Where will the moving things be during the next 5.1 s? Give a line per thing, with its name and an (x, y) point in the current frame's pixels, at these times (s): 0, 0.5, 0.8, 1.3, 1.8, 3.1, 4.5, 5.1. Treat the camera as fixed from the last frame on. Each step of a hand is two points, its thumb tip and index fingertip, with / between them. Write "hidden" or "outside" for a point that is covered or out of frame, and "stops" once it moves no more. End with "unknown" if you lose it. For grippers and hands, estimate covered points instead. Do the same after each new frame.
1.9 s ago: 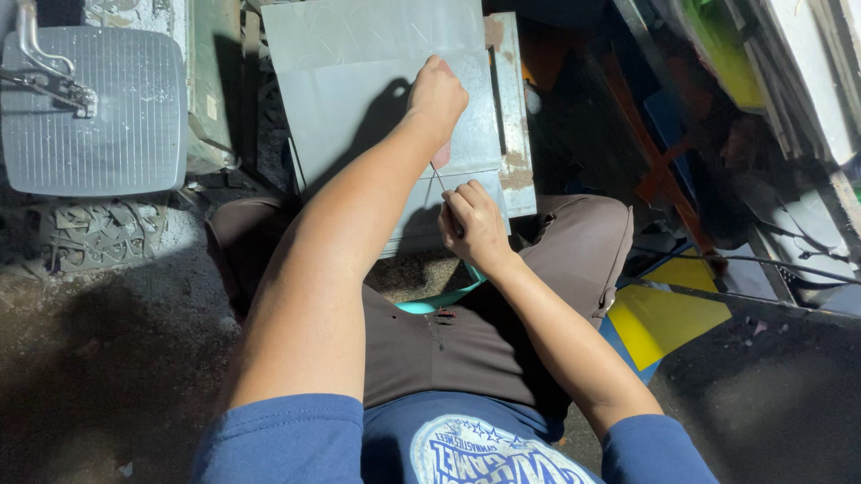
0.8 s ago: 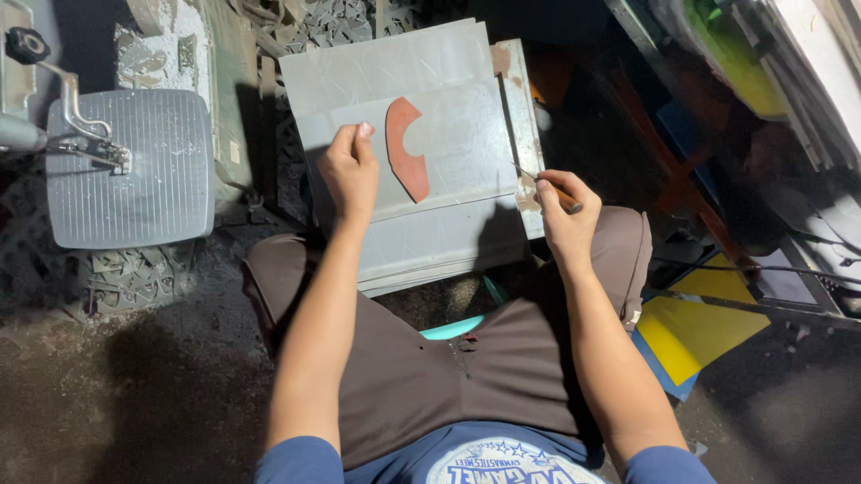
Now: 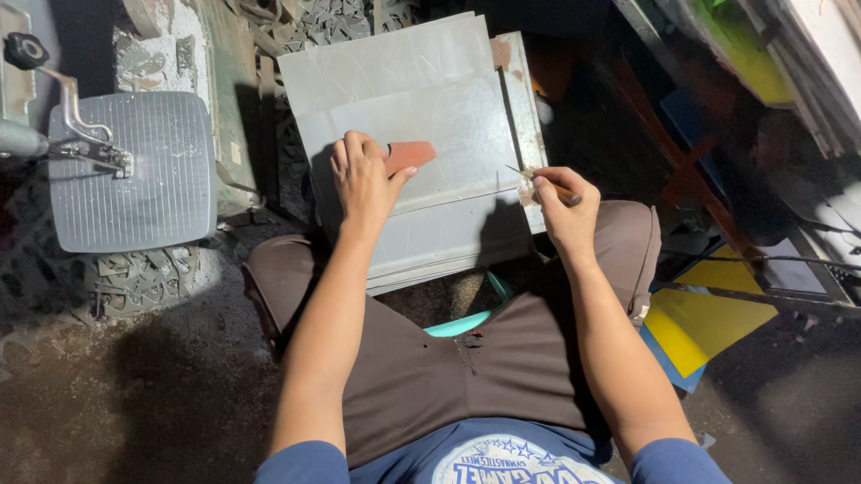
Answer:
curved reddish-brown template: (393, 159) (400, 156) (411, 160) (413, 147) (378, 126) (415, 153) (405, 155) (415, 154)
left hand: (413, 173)/(383, 157) (419, 169)/(400, 136) (430, 177)/(405, 139) (428, 159)/(401, 135) (386, 131)/(368, 120) (418, 164)/(413, 120) (395, 166)/(400, 143) (398, 159)/(415, 158)

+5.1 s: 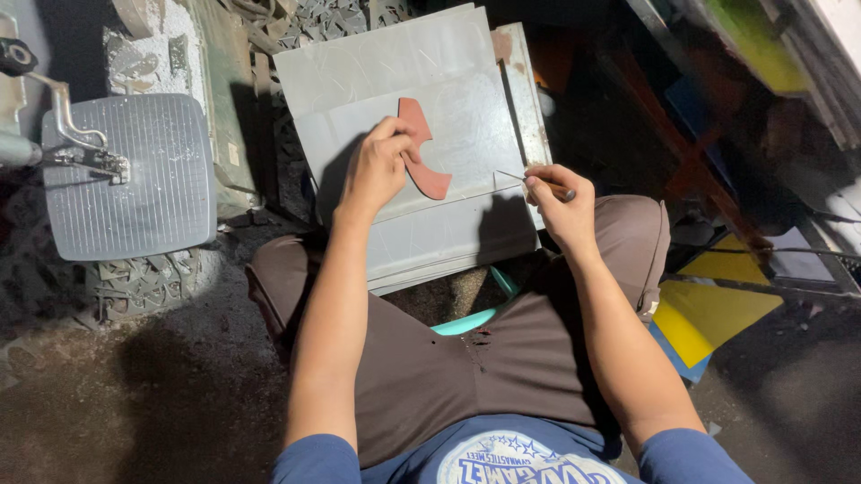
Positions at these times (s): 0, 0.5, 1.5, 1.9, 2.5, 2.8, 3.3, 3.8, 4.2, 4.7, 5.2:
left hand: (396, 157)/(413, 155) (420, 190)/(392, 119) (426, 197)/(408, 106) (427, 196)/(409, 104) (428, 195)/(407, 105) (427, 197)/(408, 108) (429, 197)/(412, 114) stops

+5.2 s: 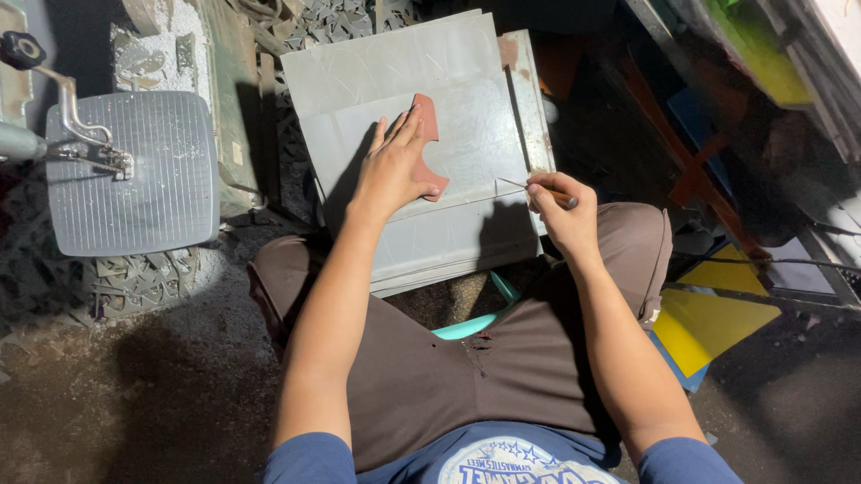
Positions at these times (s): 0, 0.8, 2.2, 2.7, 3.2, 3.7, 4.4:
wooden-handled scribing awl: (537, 191) (531, 134) (465, 80) (474, 89) (480, 108) (479, 138) (480, 153)
left hand: (433, 197)/(419, 121) (428, 187)/(419, 141) (425, 195)/(418, 119) (422, 196)/(419, 129) (426, 197)/(421, 144) (425, 194)/(421, 129) (428, 193)/(420, 134)
right hand: (531, 186)/(527, 182) (520, 143)/(522, 129) (456, 69)/(458, 81) (464, 79)/(465, 92) (471, 99)/(471, 111) (472, 128)/(470, 139) (473, 142)/(471, 151)

